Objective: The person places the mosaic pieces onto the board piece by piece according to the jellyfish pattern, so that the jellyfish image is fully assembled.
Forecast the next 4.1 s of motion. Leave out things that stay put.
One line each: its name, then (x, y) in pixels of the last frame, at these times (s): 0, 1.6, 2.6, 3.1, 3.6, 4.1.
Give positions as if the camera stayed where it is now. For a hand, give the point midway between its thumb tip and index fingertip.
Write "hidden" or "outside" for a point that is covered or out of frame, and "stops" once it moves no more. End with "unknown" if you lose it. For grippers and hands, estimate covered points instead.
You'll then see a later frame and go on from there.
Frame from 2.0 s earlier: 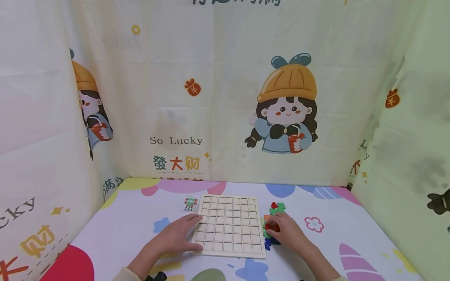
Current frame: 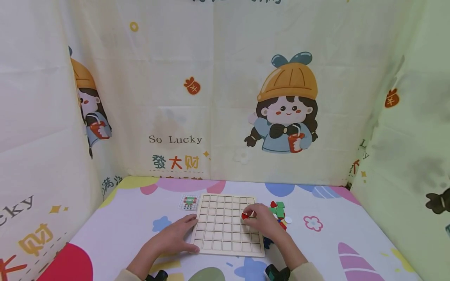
red quarter-circle mosaic piece: (245, 216) (224, 208) (216, 207) (213, 206) stops
right hand: (242, 219) (222, 212) unknown

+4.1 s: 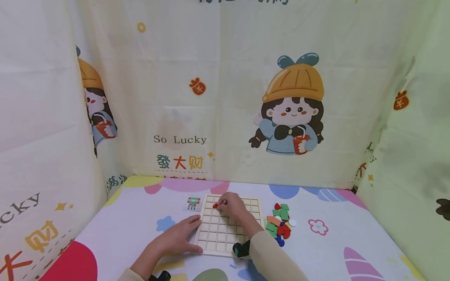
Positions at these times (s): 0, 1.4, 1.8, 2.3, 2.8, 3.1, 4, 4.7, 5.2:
green square mosaic piece: (271, 227) (271, 227) (271, 227) (271, 227) (270, 226) (268, 225) (268, 223) (264, 218) (260, 216)
right hand: (216, 209) (259, 210) (268, 211) (268, 221) (270, 229) (268, 229) (269, 228) (264, 222) (263, 221)

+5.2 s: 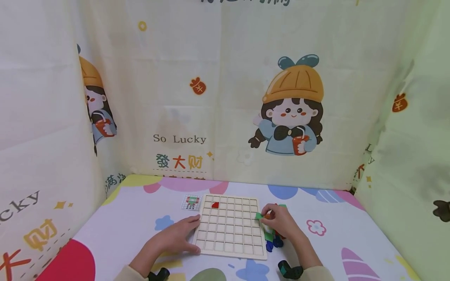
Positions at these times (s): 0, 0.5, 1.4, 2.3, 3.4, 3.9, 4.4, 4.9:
green square mosaic piece: (259, 216) (254, 213) (241, 208) stops
right hand: (261, 221) (255, 216) (241, 212) (239, 212) (264, 211) (273, 213) (275, 213) (280, 217)

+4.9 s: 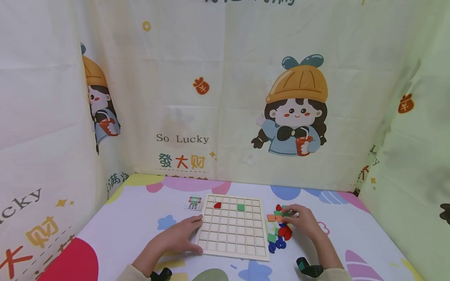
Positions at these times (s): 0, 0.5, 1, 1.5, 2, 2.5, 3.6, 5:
green square mosaic piece: (287, 216) (286, 217) (284, 218) (278, 213) (278, 215) (273, 214) (253, 211) (235, 206)
right hand: (283, 218) (284, 220) (283, 220) (281, 220) (277, 219) (272, 218) (252, 215) (235, 210)

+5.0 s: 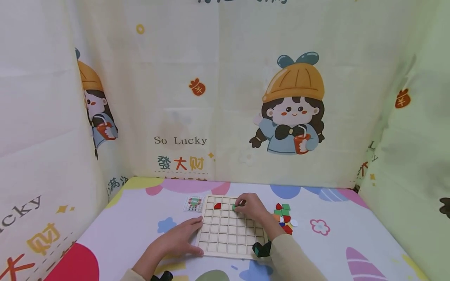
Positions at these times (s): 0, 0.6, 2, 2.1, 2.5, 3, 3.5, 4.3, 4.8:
green square mosaic piece: (278, 212) (278, 212) (278, 212) (278, 212) (278, 212) (278, 213) (278, 213) (272, 208) (253, 207)
right hand: (235, 211) (232, 210) (268, 208) (270, 208) (278, 209) (282, 215) (279, 218) (273, 212) (254, 211)

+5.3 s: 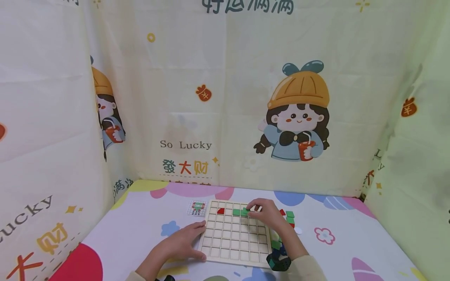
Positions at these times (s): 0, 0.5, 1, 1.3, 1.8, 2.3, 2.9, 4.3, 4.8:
green square mosaic piece: (246, 209) (239, 211) (236, 211) (235, 211) (230, 211) stops
right hand: (247, 215) (240, 215) (238, 215) (236, 215) (231, 215) (228, 215) (228, 215) (271, 214) (287, 222)

